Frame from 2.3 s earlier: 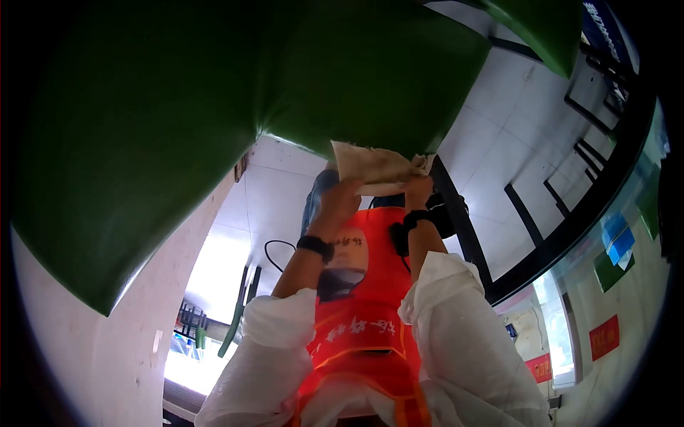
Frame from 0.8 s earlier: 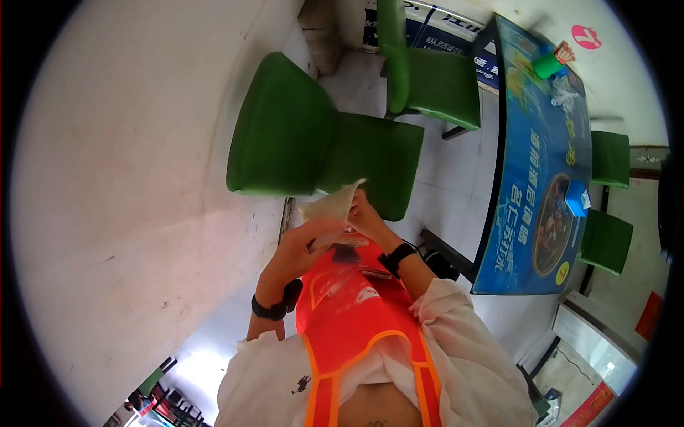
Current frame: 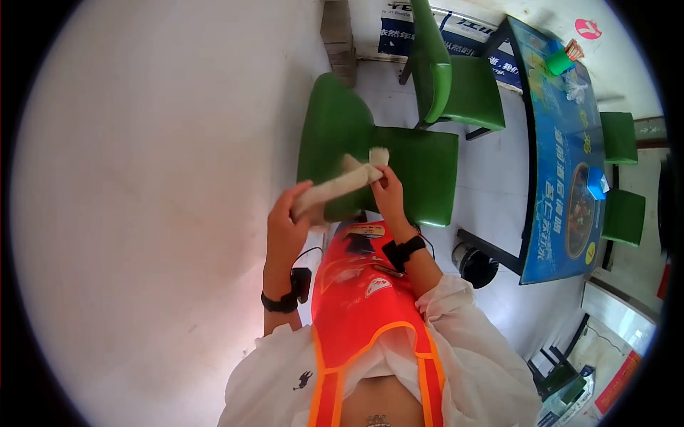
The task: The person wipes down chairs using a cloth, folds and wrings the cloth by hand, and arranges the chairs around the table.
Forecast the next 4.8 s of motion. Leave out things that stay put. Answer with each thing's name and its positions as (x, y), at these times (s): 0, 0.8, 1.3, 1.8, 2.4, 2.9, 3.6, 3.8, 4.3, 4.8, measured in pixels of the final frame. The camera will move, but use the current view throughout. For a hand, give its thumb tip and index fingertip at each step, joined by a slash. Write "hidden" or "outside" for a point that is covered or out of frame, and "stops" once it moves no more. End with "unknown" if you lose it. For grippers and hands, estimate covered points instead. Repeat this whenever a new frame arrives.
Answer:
beige cleaning cloth: (340, 186) (322, 160) (323, 175) (327, 155) (340, 133) (362, 183) (377, 144) (371, 169) (344, 152) (346, 194)
green padded chair: (374, 171) (374, 171) (374, 171) (374, 171) (362, 169) (369, 160) (366, 157) (368, 154) (368, 165) (370, 165)
left hand: (310, 213)/(315, 187) (293, 139)/(298, 117) (297, 130)/(295, 116) (298, 154)/(282, 146) (305, 169)/(290, 171) (304, 169)/(290, 169) (302, 179)/(282, 182) (302, 178)/(285, 180) (285, 194)/(272, 204) (305, 175)/(286, 177)
right hand: (372, 180)/(373, 168) (327, 195)/(327, 191) (326, 174)/(331, 169) (347, 128)/(359, 127) (367, 109)/(369, 104) (351, 166)/(357, 164) (365, 156)/(370, 150) (352, 173)/(359, 167) (318, 149)/(332, 142) (357, 195)/(346, 179)

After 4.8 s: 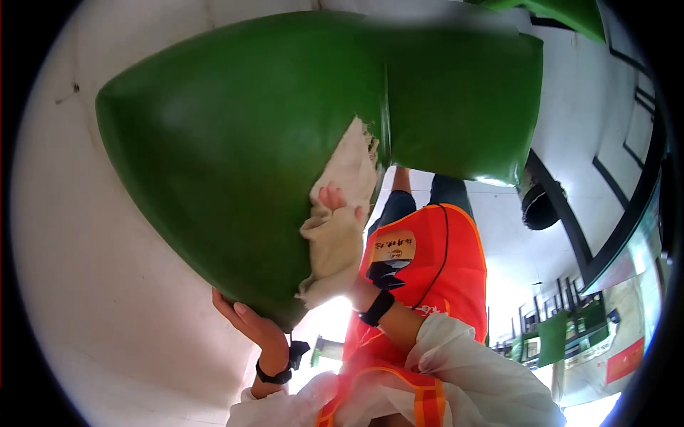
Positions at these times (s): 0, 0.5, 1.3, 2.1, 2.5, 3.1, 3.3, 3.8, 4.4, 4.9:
beige cleaning cloth: (340, 219) (384, 169) (217, 125) (227, 207) (212, 234) (241, 261) (236, 257) (244, 265) (320, 302) (324, 287)
green padded chair: (385, 107) (387, 79) (405, 108) (392, 92) (397, 94) (406, 104) (404, 100) (413, 96) (431, 110) (432, 122)
left hand: (233, 303)/(218, 278) (234, 302)/(221, 272) (238, 302)/(222, 274) (279, 296)/(252, 273) (284, 277)/(268, 265) (307, 308)/(291, 295) (300, 302)/(286, 287) (326, 316)/(293, 289) (395, 374)/(371, 354) (384, 357)/(371, 337)
right hand: (363, 208)/(334, 185) (375, 168)/(378, 161) (176, 134)/(147, 82) (242, 223)/(243, 213) (211, 246)/(216, 240) (248, 280)/(247, 270) (243, 278)/(243, 268) (266, 295)/(262, 277) (329, 316)/(323, 304) (319, 297)/(321, 285)

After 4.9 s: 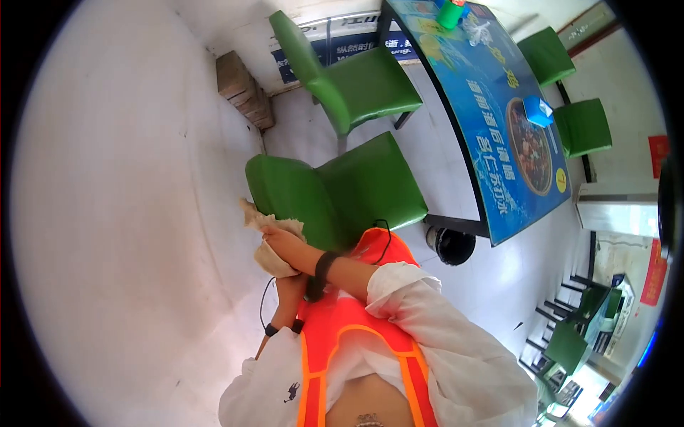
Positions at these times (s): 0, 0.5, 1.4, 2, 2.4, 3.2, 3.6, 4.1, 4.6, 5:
beige cleaning cloth: (274, 237) (281, 253) (516, 218) (501, 225) (498, 224) stops
green padded chair: (331, 203) (341, 212) (355, 206) (376, 201) (386, 189) (377, 193) (380, 198) (395, 187) (414, 175) (421, 168)
left hand: (308, 264)/(299, 258) (315, 280)/(308, 272) (264, 177)/(247, 180) (289, 178)/(261, 182) (314, 146)/(287, 146) (297, 144)/(271, 151) (295, 169)/(268, 177) (323, 151)/(297, 160) (354, 130)/(328, 136) (371, 123)/(345, 130)
right hand: (271, 242)/(272, 240) (272, 246)/(270, 253) (528, 217)/(526, 220) (491, 212)/(491, 213) (488, 217)/(489, 216) (485, 216)/(487, 212) stops

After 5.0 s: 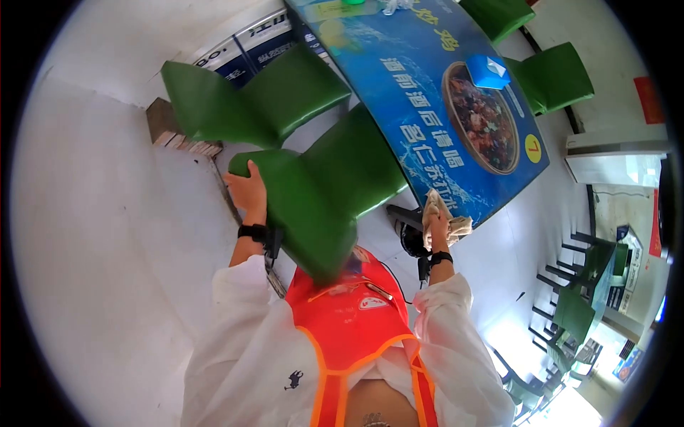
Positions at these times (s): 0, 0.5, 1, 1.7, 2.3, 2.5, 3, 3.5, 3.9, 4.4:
beige cleaning cloth: (445, 221) (404, 228) (293, 212) (185, 92) (176, 94) (174, 97) (177, 87) (178, 84) stops
green padded chair: (326, 187) (296, 183) (223, 109) stops
left hand: (250, 163)/(230, 176) (255, 168)/(233, 170) (227, 189)/(231, 179) (176, 151)/(179, 147) (198, 110)/(198, 111) (214, 116)/(215, 113) (99, 91)/(100, 85) (74, 91)/(78, 83) (122, 171)/(126, 166) (76, 94)/(81, 83)
right hand: (431, 215)/(433, 208) (410, 227)/(412, 224) (302, 203)/(307, 198) (179, 125)/(173, 112) (179, 118)/(170, 111) (178, 119)/(170, 111) (175, 96)/(182, 82) (174, 98)/(180, 83) (174, 96)/(183, 83) (179, 98)/(186, 86)

